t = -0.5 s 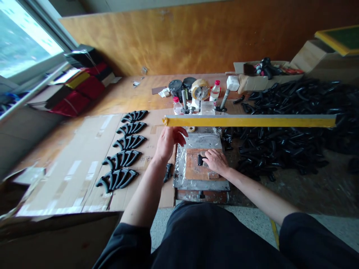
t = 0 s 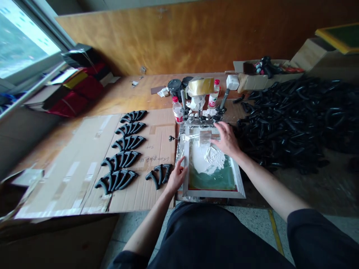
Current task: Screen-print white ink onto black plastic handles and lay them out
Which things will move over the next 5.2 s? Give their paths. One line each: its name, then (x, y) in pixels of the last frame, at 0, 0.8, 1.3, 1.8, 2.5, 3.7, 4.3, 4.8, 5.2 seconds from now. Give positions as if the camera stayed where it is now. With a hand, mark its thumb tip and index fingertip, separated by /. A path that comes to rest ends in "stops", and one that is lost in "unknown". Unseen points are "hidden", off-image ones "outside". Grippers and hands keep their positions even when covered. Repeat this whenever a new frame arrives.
screen-printing frame with yellow edge: (212, 163) (211, 162) (224, 144) (230, 121) (230, 121) (211, 161) (212, 162) (234, 128) (227, 122)
ink-covered squeegee: (205, 137) (208, 168) (206, 109) (206, 109) (206, 109) (206, 168) (207, 153) (203, 111) (203, 111)
black plastic handle: hidden hidden hidden (190, 171) (154, 180) (148, 183) stops
black plastic handle: hidden hidden hidden hidden (218, 158) hidden hidden (206, 162) (192, 172)
left hand: (187, 167)/(184, 158) (188, 167)/(184, 158) (167, 137)/(181, 135) (193, 168)/(200, 173) (157, 169)/(155, 178) (186, 169)/(185, 163) (187, 168)/(184, 162) (167, 128)/(179, 126) (195, 170)/(201, 173)
right hand: (216, 138)/(217, 128) (210, 166)/(203, 165) (240, 124)/(237, 125) (201, 171)/(200, 172) (220, 157)/(218, 154) (213, 164)/(206, 165) (207, 158)/(200, 152) (229, 141)/(230, 141) (200, 170)/(202, 170)

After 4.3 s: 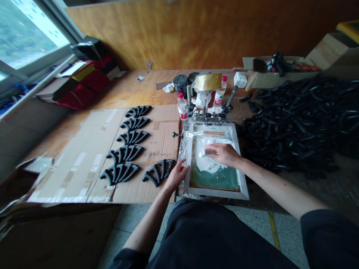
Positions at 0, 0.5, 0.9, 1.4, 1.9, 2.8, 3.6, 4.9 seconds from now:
screen-printing frame with yellow edge: (215, 161) (239, 127) (233, 120) (233, 120) (233, 120) (233, 120) (233, 120) (228, 135)
ink-covered squeegee: (210, 151) (209, 110) stops
black plastic handle: (170, 167) (170, 167) (170, 167) (170, 167) (170, 167) (165, 162) (166, 107) (168, 108)
black plastic handle: (164, 168) (164, 168) (164, 168) (164, 168) (164, 168) (157, 163) (161, 107) (163, 108)
black plastic handle: (158, 172) (158, 172) (158, 172) (158, 172) (158, 172) (143, 165) (154, 106) (157, 109)
black plastic handle: (151, 178) (151, 178) (151, 178) (151, 178) (149, 175) (135, 170) (149, 107) (153, 111)
black plastic handle: hidden (209, 160) (194, 169) (167, 177) (144, 183) (134, 177) (143, 108) hidden
black plastic handle: hidden hidden hidden (251, 149) (210, 159) stops
left hand: (189, 166)/(187, 159) (171, 124)/(184, 122) (198, 167)/(203, 171) unknown
right hand: (210, 156)/(204, 150) (233, 140)/(234, 141) (203, 168)/(204, 168) (252, 153)/(251, 150) (218, 160)/(209, 159) (157, 172)/(165, 172) (160, 161)/(162, 148) (238, 144)/(234, 143)

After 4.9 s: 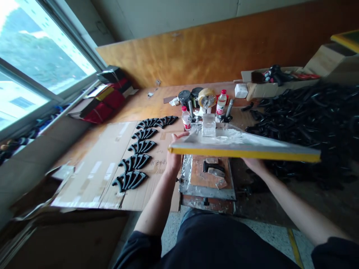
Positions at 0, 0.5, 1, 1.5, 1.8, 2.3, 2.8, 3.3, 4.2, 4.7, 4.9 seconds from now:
screen-printing frame with yellow edge: (227, 143) (215, 168) (216, 168) (221, 167) (229, 125) (225, 128) (225, 128) (222, 161) (217, 168) (219, 170) (226, 148)
ink-covered squeegee: (209, 126) (208, 152) (209, 168) (209, 116) (209, 116) (209, 116) (209, 116) (209, 116) (211, 166) (208, 116) (208, 116)
black plastic handle: (214, 167) hidden hidden hidden (213, 168) (184, 161) (173, 170) stops
black plastic handle: hidden hidden hidden hidden hidden hidden (253, 154) hidden hidden hidden (213, 172)
left hand: (177, 137)/(189, 137) (193, 170)/(189, 162) (193, 169)/(190, 164) (185, 158)/(189, 156) (179, 135)/(188, 134) (186, 163)/(186, 168) (178, 155)/(177, 157) (182, 150)/(190, 153) (194, 171)/(191, 165) (187, 162)/(189, 159) (178, 141)/(188, 142)
right hand: (238, 152)/(235, 151) (209, 155)/(207, 152) (216, 170)/(209, 170) (225, 133)/(225, 122) (225, 158)/(228, 158) (237, 160)/(239, 160) (251, 157)/(250, 151) (225, 162)/(227, 154) (217, 168)/(210, 170) (218, 138)/(215, 128) (241, 136)/(240, 137)

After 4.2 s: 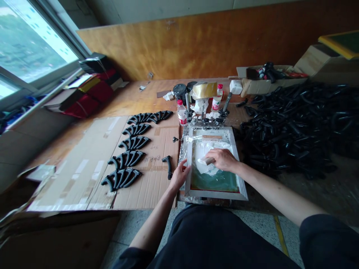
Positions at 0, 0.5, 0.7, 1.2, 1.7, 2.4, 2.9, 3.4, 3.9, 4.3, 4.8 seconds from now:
screen-printing frame with yellow edge: (214, 163) (217, 164) (224, 143) (224, 121) (224, 121) (223, 150) (214, 163) (214, 163) (217, 164) (230, 123) (228, 121)
ink-covered squeegee: (208, 161) (206, 110) (206, 110) (206, 110) (206, 110) (206, 110) (206, 146) (209, 161) (210, 110) stops
black plastic handle: hidden hidden (213, 166) (196, 168) (163, 164) stops
black plastic handle: hidden hidden hidden hidden (250, 155) hidden hidden hidden hidden (209, 160) (166, 168)
left hand: (191, 166)/(188, 161) (185, 157)/(187, 154) (176, 134)/(186, 136) (202, 165)/(206, 171) (167, 163)/(167, 172) (180, 138)/(190, 140) (191, 166)/(187, 159) (190, 166)/(187, 160) (187, 159)/(186, 153) (177, 126)/(189, 128) (171, 166)/(175, 172)
right hand: (215, 163)/(208, 164) (216, 132)/(214, 122) (239, 130)/(237, 132) (207, 168)/(209, 168) (255, 160)/(249, 157) (216, 161)/(213, 159) (206, 149)/(205, 145) (216, 163)/(211, 165) (215, 134)/(214, 121) (219, 155)/(222, 155) (234, 159)/(229, 160)

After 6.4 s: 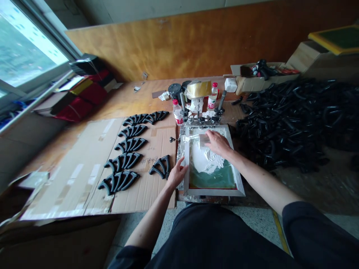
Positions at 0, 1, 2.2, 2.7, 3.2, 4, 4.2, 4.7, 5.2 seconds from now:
screen-printing frame with yellow edge: (211, 161) (212, 162) (225, 118) (225, 118) (214, 161) (211, 160) (211, 161) (220, 147) (230, 122)
ink-covered squeegee: (205, 140) (204, 138) (205, 108) (205, 108) (205, 108) (207, 161) (207, 169) (205, 115) (205, 115)
black plastic handle: hidden hidden (244, 153) (203, 160) hidden hidden hidden hidden (197, 157)
left hand: (188, 165)/(184, 158) (185, 160)/(183, 154) (156, 174)/(161, 182) (164, 129)/(172, 133) (183, 162)/(183, 155) (187, 167)/(185, 162) (187, 167)/(185, 161) (168, 137)/(182, 139) (195, 160)/(202, 164)
right hand: (206, 145)/(205, 137) (207, 138)/(204, 127) (249, 156)/(241, 152) (202, 163)/(198, 158) (235, 138)/(233, 136) (210, 163)/(206, 165) (209, 167)/(203, 167) (236, 118)/(234, 116) (202, 160)/(204, 161)

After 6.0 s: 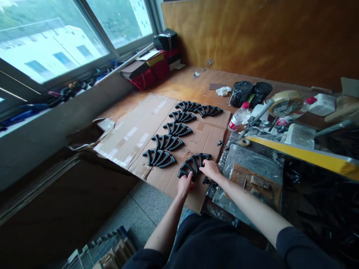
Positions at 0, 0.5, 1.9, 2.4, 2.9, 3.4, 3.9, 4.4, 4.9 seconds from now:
screen-printing frame with yellow edge: (306, 155) (306, 155) (306, 155) (306, 155) (306, 155) (306, 155) (274, 175) (248, 183) (248, 185)
ink-covered squeegee: (301, 136) (301, 136) (301, 136) (301, 136) (301, 136) (301, 136) (301, 136) (276, 172) (274, 198)
black plastic handle: (207, 158) (209, 132) (217, 125) stops
black plastic handle: (200, 159) (204, 135) (211, 123) stops
black plastic handle: (194, 162) (199, 138) (206, 122) stops
black plastic handle: (188, 167) (194, 140) (201, 122) stops
black plastic handle: (183, 173) (192, 147) (196, 123) stops
black plastic handle: hidden hidden hidden (304, 223) (313, 206) (258, 189) hidden hidden hidden
left hand: (192, 171)/(194, 179) (200, 145)/(203, 154) (200, 149)/(197, 146) (208, 168)/(205, 166) (219, 166)/(215, 162) (242, 154)/(237, 151) (272, 161)/(268, 166) (236, 182)/(231, 171) (236, 181)/(231, 172)
right hand: (202, 167)/(203, 164) (207, 141)/(208, 139) (321, 204)/(310, 196) (310, 236)/(308, 223) (315, 212)/(304, 194) (259, 187)/(259, 187) unknown

